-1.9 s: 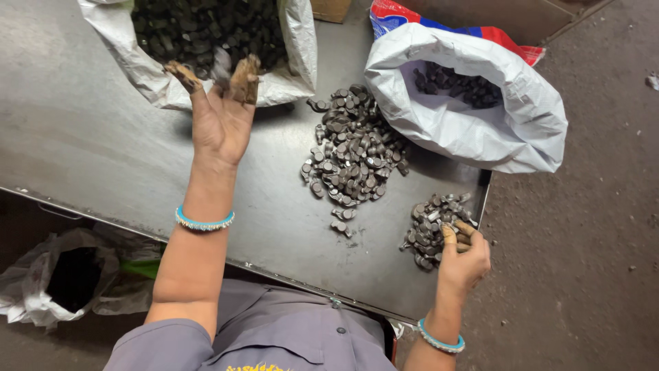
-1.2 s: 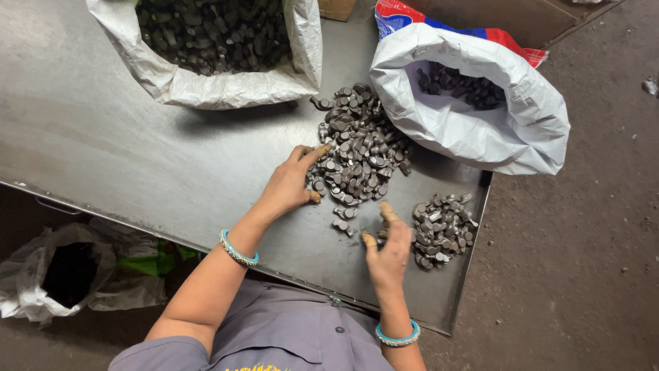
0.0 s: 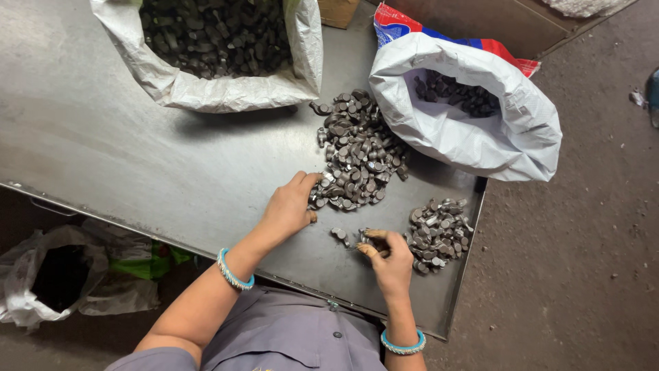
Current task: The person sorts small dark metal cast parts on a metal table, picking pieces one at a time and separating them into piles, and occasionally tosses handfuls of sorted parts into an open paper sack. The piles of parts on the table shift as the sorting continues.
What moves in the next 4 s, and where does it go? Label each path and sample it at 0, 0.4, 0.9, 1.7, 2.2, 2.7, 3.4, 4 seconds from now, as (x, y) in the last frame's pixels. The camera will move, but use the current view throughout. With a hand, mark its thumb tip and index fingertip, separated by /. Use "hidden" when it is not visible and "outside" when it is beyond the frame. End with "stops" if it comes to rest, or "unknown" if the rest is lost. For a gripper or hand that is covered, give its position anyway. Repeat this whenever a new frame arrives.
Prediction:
handful of dark metal parts: hidden hidden (315, 216) (323, 235) (329, 251) (329, 253) (304, 211) (323, 226)
small gray metal casting: (364, 237) (377, 238) (363, 231) hidden hidden hidden hidden hidden
small gray metal casting: (340, 236) (340, 236) (340, 236) (353, 228) (355, 236) (342, 237) hidden hidden
left hand: (313, 215)/(320, 178) (324, 228)/(319, 187) (329, 222)/(322, 201) (346, 248)/(334, 232) (344, 239)/(340, 243) (332, 226)/(340, 240) (321, 218)/(313, 190) (341, 233)/(332, 215)
right hand: (364, 245)/(372, 235) (384, 236)/(378, 229) (374, 237)/(368, 226) (366, 234)/(370, 224) (368, 236)/(366, 226) (355, 232)/(354, 228) (354, 217)/(358, 199) (380, 242)/(387, 227)

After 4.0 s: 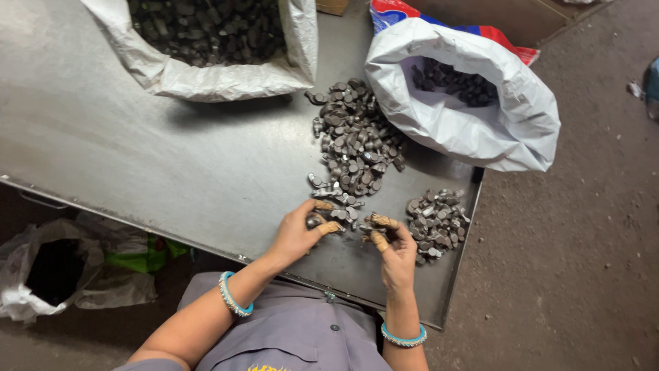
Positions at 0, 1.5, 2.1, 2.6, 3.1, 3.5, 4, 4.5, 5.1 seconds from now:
handful of dark metal parts: (318, 218) (330, 228) (328, 238) (312, 231) (303, 222) (310, 231) (326, 240) (309, 235) (308, 238)
left hand: (336, 225)/(328, 207) (346, 238)/(335, 219) (338, 225)/(339, 226) (320, 211)/(323, 213) (323, 222)/(316, 194) (329, 235)/(325, 205) (328, 217)/(338, 224) (310, 209)/(319, 218) (318, 223)/(323, 222)
right hand: (376, 234)/(382, 219) (367, 230)/(368, 217) (367, 231)/(364, 220) (341, 236)/(346, 216) (342, 245)/(347, 231) (382, 231)/(375, 219) (367, 228)/(357, 218) (339, 232)/(345, 213) (344, 230)/(348, 222)

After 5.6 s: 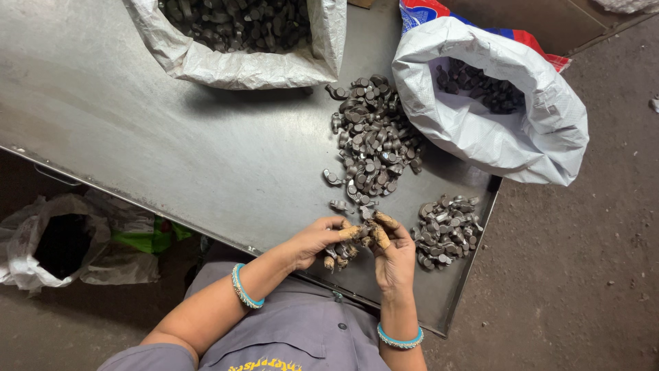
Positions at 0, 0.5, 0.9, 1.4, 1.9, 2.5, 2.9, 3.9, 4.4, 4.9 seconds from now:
handful of dark metal parts: (339, 251) (337, 247) (326, 233) (330, 238) (332, 243) (310, 197) (232, 29) hidden hidden hidden
small gray metal casting: hidden hidden hidden hidden hidden hidden (336, 208) (376, 225) hidden hidden
left hand: (353, 229)/(356, 234) (345, 220)/(355, 233) (331, 207)/(341, 223) (335, 214)/(346, 227) (339, 221)/(352, 224) (309, 169)/(321, 177) (208, 30)/(229, 20) (328, 207)/(323, 188) (337, 196)/(340, 195) (345, 180)/(342, 151)
right hand: (380, 231)/(383, 220) (368, 239)/(370, 234) (360, 216)/(373, 204) (388, 226)/(386, 214) (387, 226)/(382, 223) (361, 215)/(366, 205) (335, 224)/(340, 198) (385, 231)/(378, 221) (348, 205)/(352, 184) (369, 243)/(365, 229)

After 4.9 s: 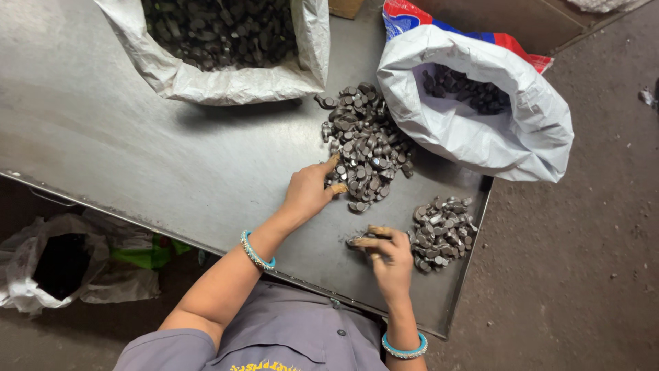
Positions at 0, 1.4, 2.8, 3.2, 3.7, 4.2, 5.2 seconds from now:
handful of dark metal parts: hidden (329, 250) (329, 230) (312, 202) (313, 198) (326, 250) (297, 225)
small gray metal casting: hidden hidden (359, 231) (452, 231) hidden hidden hidden
left hand: (341, 187)/(337, 158) (340, 225)/(345, 235) (350, 241)/(350, 229) (337, 209)/(326, 192) (330, 198)/(322, 190) (342, 228)/(342, 239) (301, 200)/(310, 211)
right hand: (369, 249)/(363, 235) (359, 244)/(359, 235) (371, 237)/(378, 220) (443, 229)/(452, 221) (342, 235)/(346, 214) (365, 232)/(361, 226) (332, 212)/(342, 198)

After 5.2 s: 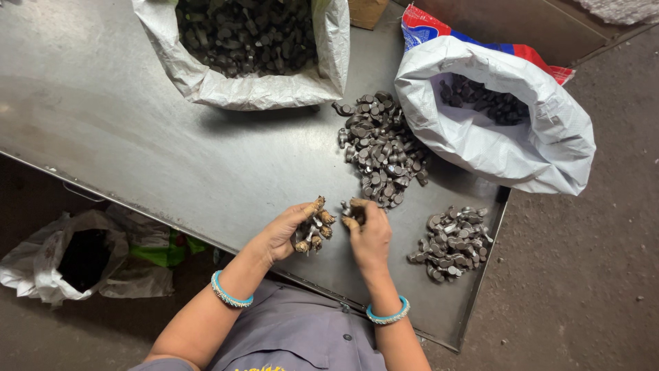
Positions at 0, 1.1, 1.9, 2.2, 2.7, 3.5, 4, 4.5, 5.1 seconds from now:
large pile of dark metal parts: (381, 147) (381, 147) (380, 150) (378, 156) (378, 178) (373, 176) stops
handful of dark metal parts: (312, 230) (265, 66) hidden hidden hidden hidden hidden hidden hidden
handful of dark metal parts: hidden hidden hidden hidden hidden (346, 249) (334, 245) (324, 233) (328, 232)
left hand: (316, 205)/(325, 217) (258, 62)/(258, 55) (395, 116)/(397, 80) (384, 134)/(375, 104) (357, 199)/(345, 168) (356, 238)/(357, 230) (343, 225)/(346, 233) (334, 243)/(325, 215) (344, 244)/(338, 219)
right hand: (347, 219)/(357, 205) (356, 229)/(371, 209) (363, 226)/(370, 214) (364, 238)/(372, 216) (385, 242)/(386, 224) (382, 240)/(377, 235) (359, 238)/(366, 221) (363, 237)/(380, 224) (447, 238)/(459, 234)

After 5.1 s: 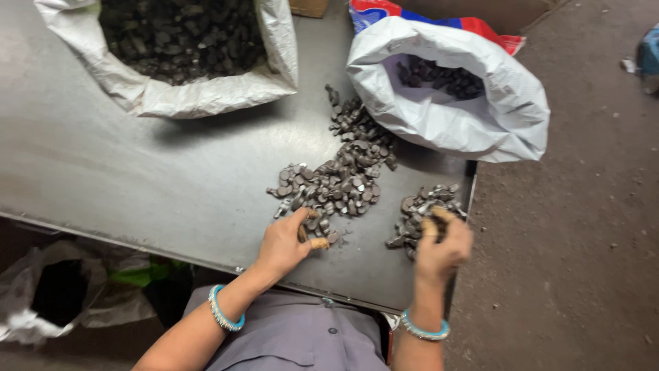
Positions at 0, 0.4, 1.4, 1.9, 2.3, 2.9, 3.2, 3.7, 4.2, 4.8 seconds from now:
handful of dark metal parts: (306, 231) (309, 232) (316, 234) (304, 226) (309, 232) (312, 235) (284, 218) (315, 246) (318, 250) (182, 56)
left hand: (324, 241)/(314, 216) (317, 223)/(312, 209) (334, 233)/(321, 233) (299, 203)/(310, 212) (306, 208)/(318, 219) (305, 207)/(321, 218) (282, 193)/(290, 200) (332, 236)/(328, 235) (332, 229)/(329, 239) (144, 42)/(159, 23)
right hand: (425, 219)/(436, 214) (344, 246)/(347, 228) (375, 230)/(367, 222) (339, 236)/(348, 220) (365, 235)/(365, 222) (337, 232)/(340, 220) (317, 240)/(324, 221) (356, 228)/(351, 216) (353, 233)/(349, 226) (446, 201)/(457, 198)

